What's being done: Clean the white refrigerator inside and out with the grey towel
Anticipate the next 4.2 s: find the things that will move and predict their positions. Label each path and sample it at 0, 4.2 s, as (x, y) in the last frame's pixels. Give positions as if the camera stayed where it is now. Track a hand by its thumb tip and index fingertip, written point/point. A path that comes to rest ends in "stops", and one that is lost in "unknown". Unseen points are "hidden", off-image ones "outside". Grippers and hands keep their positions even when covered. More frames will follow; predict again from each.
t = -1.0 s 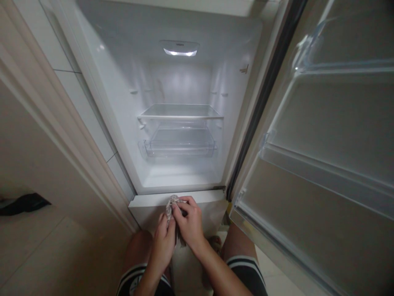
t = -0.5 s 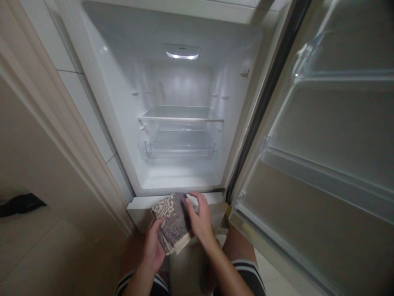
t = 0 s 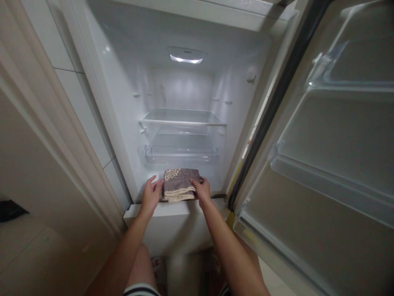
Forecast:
left hand: (162, 182)/(160, 179) (165, 219)/(166, 190)

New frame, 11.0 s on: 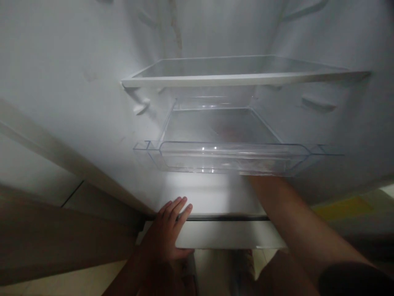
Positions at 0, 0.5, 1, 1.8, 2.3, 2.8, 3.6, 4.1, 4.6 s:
grey patterned towel: hidden hidden (178, 179) hidden hidden (182, 174) (212, 172) (196, 173) (177, 174)

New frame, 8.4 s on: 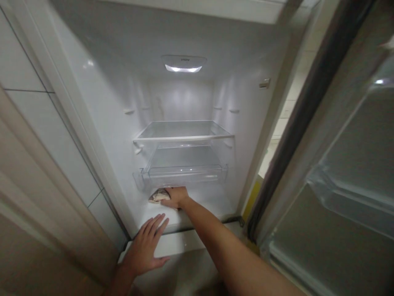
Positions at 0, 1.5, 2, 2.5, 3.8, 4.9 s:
grey patterned towel: (163, 196) hidden hidden (154, 205) hidden hidden
left hand: (169, 254)/(169, 220) (170, 261)/(169, 220) (170, 263)/(169, 220) (169, 255)/(168, 220) (169, 254)/(169, 220) (169, 260)/(169, 219)

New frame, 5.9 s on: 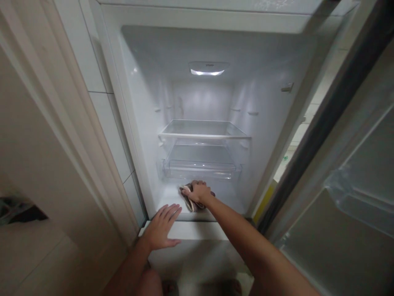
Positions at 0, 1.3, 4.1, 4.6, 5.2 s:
grey patterned towel: (194, 197) (177, 188) (125, 63) (132, 87) (139, 111)
clear plastic compartment flap: (200, 171) (200, 171) (194, 212) (197, 199) (197, 199)
left hand: (180, 242)/(182, 209) (180, 243)/(181, 209) (130, 46)/(75, 24) unknown
right hand: (184, 191)/(192, 186) (171, 192)/(171, 186) (196, 213)/(191, 209) (196, 228)/(193, 215) (192, 232)/(197, 229)

